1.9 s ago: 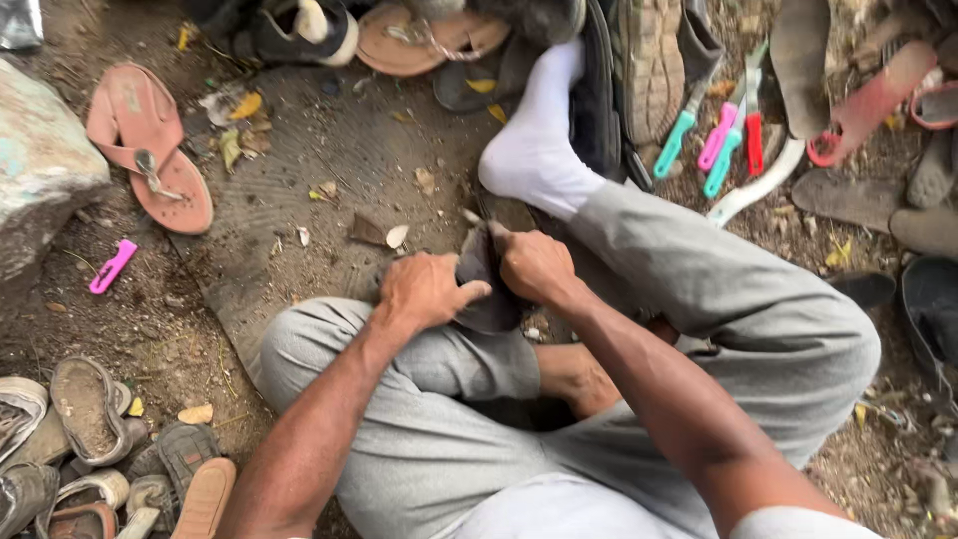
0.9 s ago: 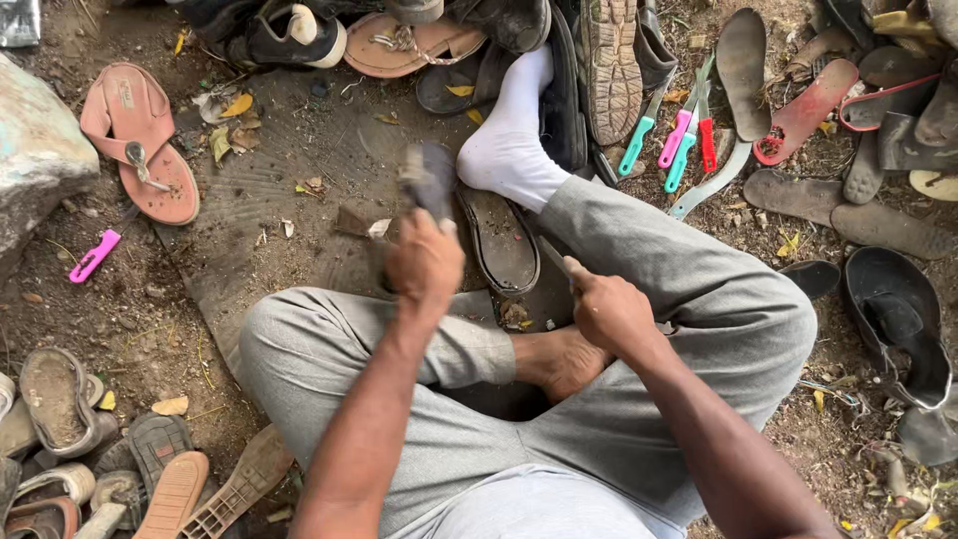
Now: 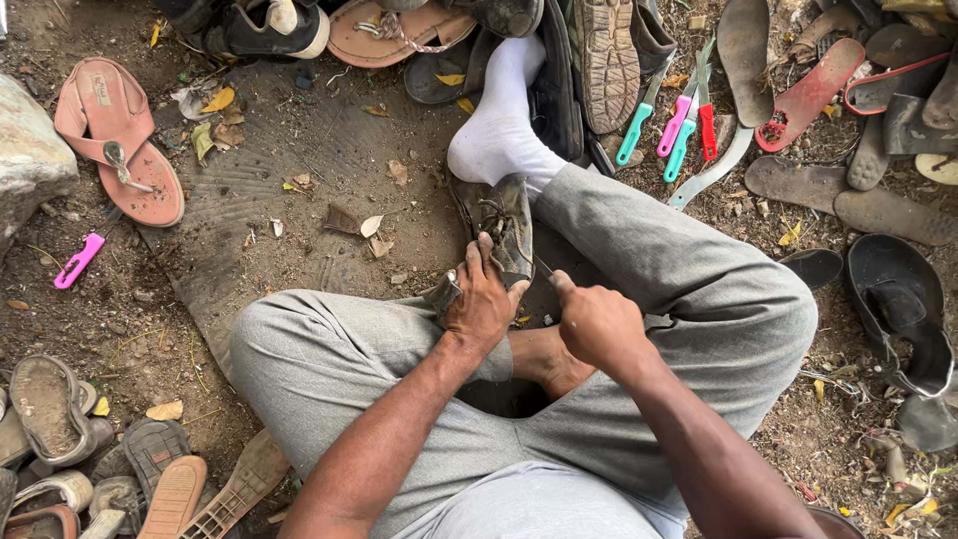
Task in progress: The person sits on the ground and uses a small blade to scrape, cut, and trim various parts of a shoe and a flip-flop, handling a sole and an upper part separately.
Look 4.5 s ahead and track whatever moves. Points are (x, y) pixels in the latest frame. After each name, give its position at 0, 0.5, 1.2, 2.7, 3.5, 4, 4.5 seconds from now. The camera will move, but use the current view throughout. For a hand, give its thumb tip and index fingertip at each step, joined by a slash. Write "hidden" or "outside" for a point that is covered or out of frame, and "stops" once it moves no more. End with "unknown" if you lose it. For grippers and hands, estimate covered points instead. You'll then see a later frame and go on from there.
blue-handled knife: (545, 269) (522, 271) hidden (631, 168) (609, 143) (597, 167) (587, 176)
worn dark shoe upper: (506, 232) (418, 220) (858, 39) hidden hidden hidden hidden
dark-rimmed shoe sole: (472, 207) (472, 207) (472, 207) outside hidden hidden hidden
dusty black leather shoe: (503, 15) (503, 15) (503, 15) (503, 15) outside (368, 223) (323, 230)
left hand: (528, 288)/(477, 235) (410, 242)/(396, 246) (841, 64)/(797, 93) (117, 437)/(175, 383) (459, 50)/(464, 67) (346, 238)/(309, 219) (417, 200)/(382, 185)
right hand: (579, 302)/(561, 273) (539, 297)/(530, 271) (525, 291)/(528, 271) (577, 203)/(598, 212) (581, 175)/(565, 197) (574, 198)/(561, 218) (564, 207)/(557, 225)

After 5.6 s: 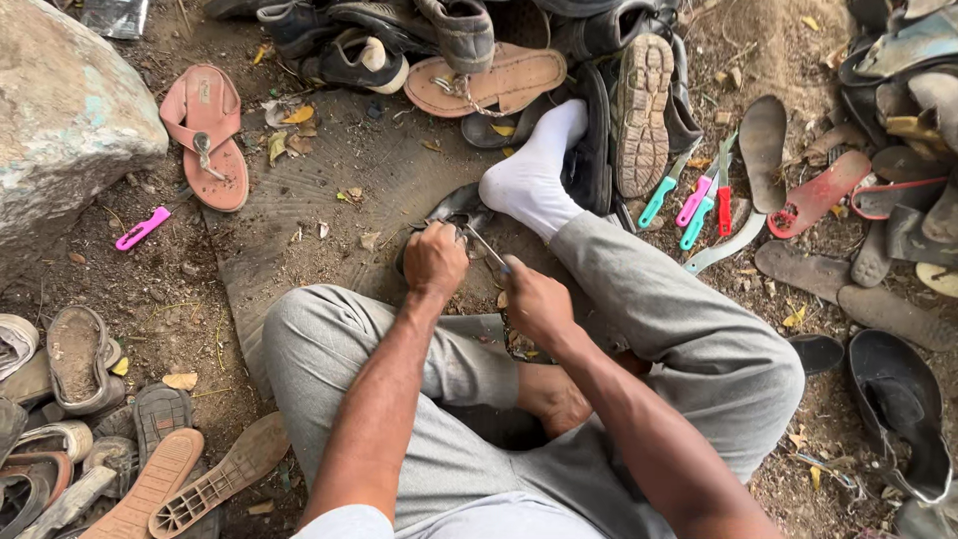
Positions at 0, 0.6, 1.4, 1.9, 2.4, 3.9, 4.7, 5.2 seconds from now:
blue-handled knife: (488, 250) (479, 249) (458, 274) (479, 302) (481, 281) (532, 321) (518, 313) (524, 298)
dusty black leather shoe: (446, 222) (462, 202) (465, 210) (476, 224) (479, 234) (543, 252) (546, 248) (472, 271)
left hand: (462, 240)/(452, 246) (454, 231)/(446, 228) (459, 228)/(450, 224) (467, 237)/(459, 228) (445, 230)/(438, 228) (553, 288)/(549, 287) (544, 267)/(543, 264) (520, 274)/(505, 278)
right hand: (507, 276)/(510, 266) (488, 270)/(489, 272) (460, 277)/(460, 283) (484, 313)/(483, 322) (482, 282)/(481, 293) (528, 326)/(526, 341) (507, 328)/(503, 344) (520, 308)/(524, 323)

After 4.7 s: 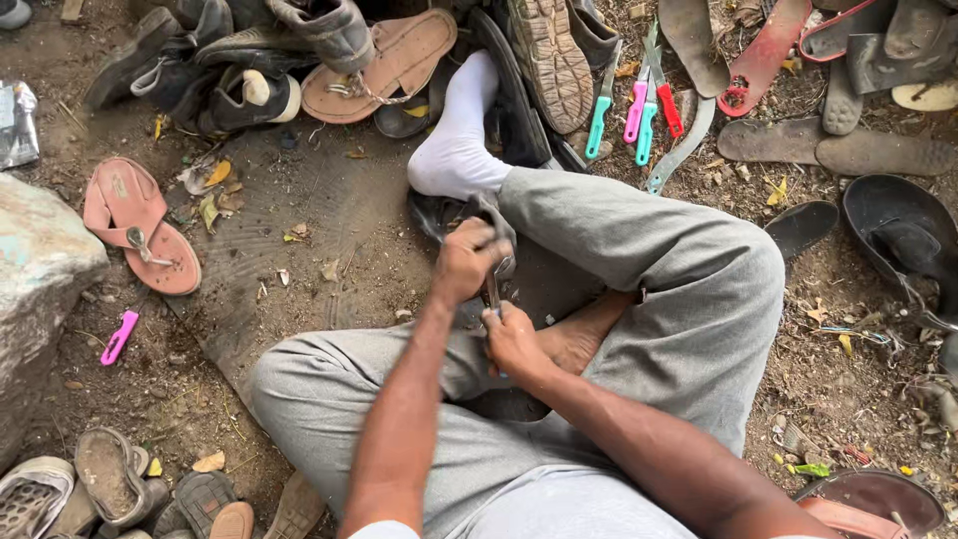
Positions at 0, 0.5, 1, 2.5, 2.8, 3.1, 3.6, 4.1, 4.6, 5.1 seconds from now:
blue-handled knife: (493, 292) (498, 272) (469, 274) (468, 297) (467, 297) (479, 328) (472, 345) (481, 322) (491, 296) (502, 269)
dusty black leather shoe: (472, 232) (425, 275) (416, 258) (422, 229) (428, 235) (430, 240) (404, 249) (398, 262) (404, 275) (311, 303)
left hand: (495, 241)/(494, 238) (481, 253)/(469, 261) (438, 219)/(427, 230) (452, 279)/(431, 273) (453, 274)/(440, 275) (453, 265)/(450, 263) (432, 262)/(432, 264) (431, 282)/(423, 289) (431, 298)/(427, 314) (382, 293)/(376, 293)
right hand: (486, 310)/(489, 327) (496, 284)/(507, 296) (463, 272)/(472, 270) (474, 302)/(479, 319) (470, 301)/(476, 318) (478, 337)/(481, 354) (475, 367)/(480, 390) (452, 282)/(442, 266) (488, 320)/(482, 323) (530, 289)/(515, 263)

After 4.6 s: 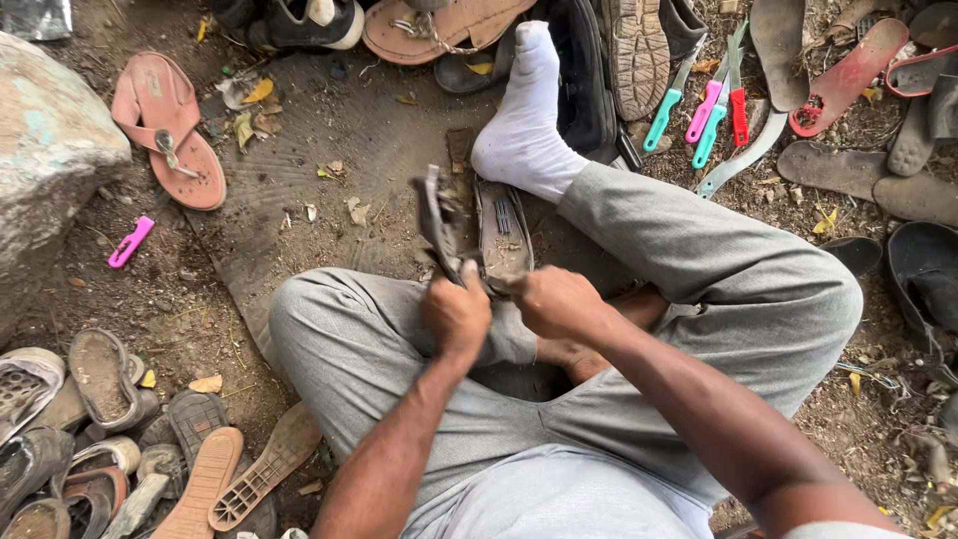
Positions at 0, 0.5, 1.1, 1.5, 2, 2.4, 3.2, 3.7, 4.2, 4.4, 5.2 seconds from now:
blue-handled knife: (533, 270) (552, 245) (537, 262) (524, 252) (547, 266) (555, 219) (677, 48) (489, 241) (515, 275) (488, 280) (464, 190)
dusty black leather shoe: (445, 232) (351, 240) (477, 201) (387, 221) hidden hidden hidden hidden hidden hidden hidden
grey-brown shoe sole: (503, 235) (503, 235) (503, 235) (503, 235) (503, 235) (474, 241) hidden hidden hidden hidden hidden
black strap shoe: (582, 87) (582, 87) (582, 87) (582, 87) (582, 87) (582, 87) (640, 22) (426, 202) (442, 180) (453, 191) (429, 190)
left hand: (467, 260)/(457, 276) (424, 245)/(417, 244) (531, 278)/(482, 223) (373, 239)/(372, 240) (699, 80)/(680, 18) (460, 252)/(468, 261) (442, 208)/(439, 204) (393, 221)/(386, 216) (447, 213)/(442, 210) (461, 214)/(464, 212) (458, 213)/(455, 211)
right hand: (523, 293)/(514, 296) (578, 270)/(565, 241) (555, 277)/(542, 254) (541, 277)/(530, 246) (553, 282)/(540, 260) (564, 245)/(560, 220) (637, 113)/(655, 122) (480, 272)/(484, 280) (530, 313)/(522, 328) (506, 320)/(504, 335) (487, 221)/(486, 217)

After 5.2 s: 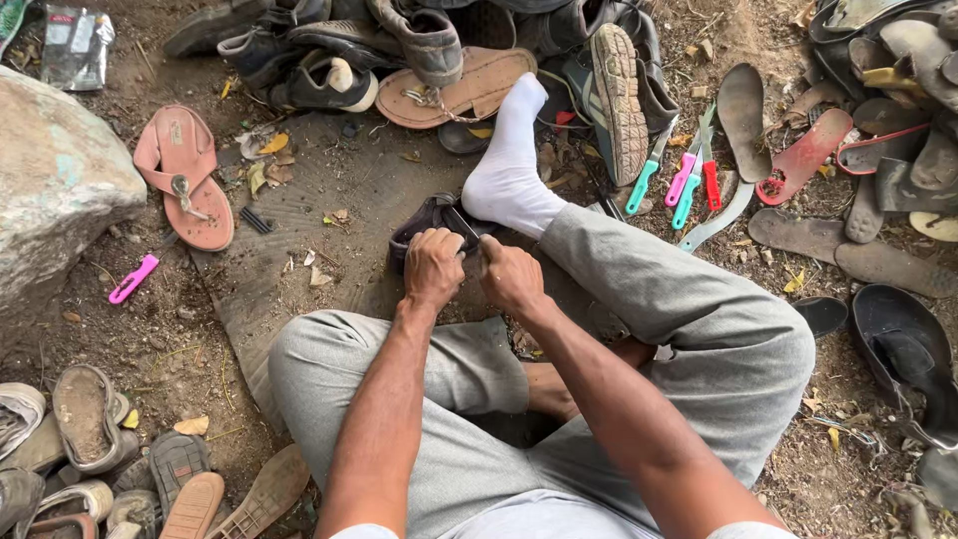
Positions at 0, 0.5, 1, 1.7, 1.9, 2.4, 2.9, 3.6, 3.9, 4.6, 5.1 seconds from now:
blue-handled knife: (467, 228) (481, 252) (468, 272) (472, 318) (472, 313) (475, 307) (545, 281) (546, 303) (534, 299) (534, 311) (514, 287)
black strap shoe: (434, 228) (449, 232) (459, 228) (475, 235) (478, 247) (475, 239) (528, 234) (533, 239) (527, 236) (548, 263) (474, 253)
left hand: (460, 249)/(458, 247) (465, 238)/(457, 234) (461, 233)/(454, 228) (468, 245)/(453, 229) (474, 286)/(461, 264) (455, 272)/(451, 265) (538, 254)/(530, 256) (529, 239)/(530, 246) (522, 229)/(524, 237) (530, 273)/(530, 276) (492, 235)/(491, 233)
right hand: (487, 256)/(486, 252) (485, 270)/(480, 265) (468, 284)/(467, 282) (471, 326)/(471, 321) (477, 322)/(472, 326) (488, 323)/(481, 329) (542, 290)/(541, 290) (542, 325)/(545, 322) (531, 315)/(533, 317) (535, 308)/(534, 310) (501, 261)/(500, 256)

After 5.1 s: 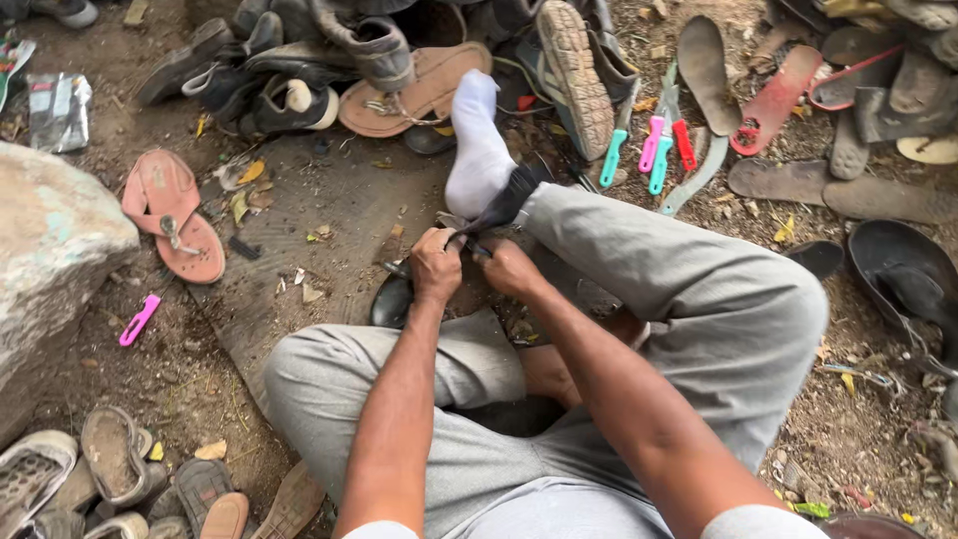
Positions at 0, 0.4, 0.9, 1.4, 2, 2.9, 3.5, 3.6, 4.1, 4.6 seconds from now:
blue-handled knife: (491, 286) (472, 269) (468, 281) (485, 256) (459, 241) (451, 272) (487, 316) (482, 313) (498, 352) (496, 361)
black strap shoe: (442, 258) (431, 247) (426, 244) (429, 229) (419, 222) (412, 215) (437, 234) (436, 236) (445, 256) (399, 253)
left hand: (458, 238)/(457, 235) (457, 231)/(452, 233) (430, 220)/(428, 231) (464, 239)/(452, 251) (444, 237)/(439, 240) (420, 229)/(420, 233) (469, 286)/(440, 275) (474, 291)/(453, 273) (472, 274)/(474, 275) (442, 281)/(425, 276)
right hand: (476, 261)/(477, 256) (475, 287)/(478, 279) (475, 294)/(480, 285) (489, 279)/(491, 269) (459, 242)/(461, 241) (456, 291)/(459, 291) (488, 322)/(489, 316) (492, 325)/(491, 320) (496, 371)/(497, 370) (494, 378)/(499, 373)

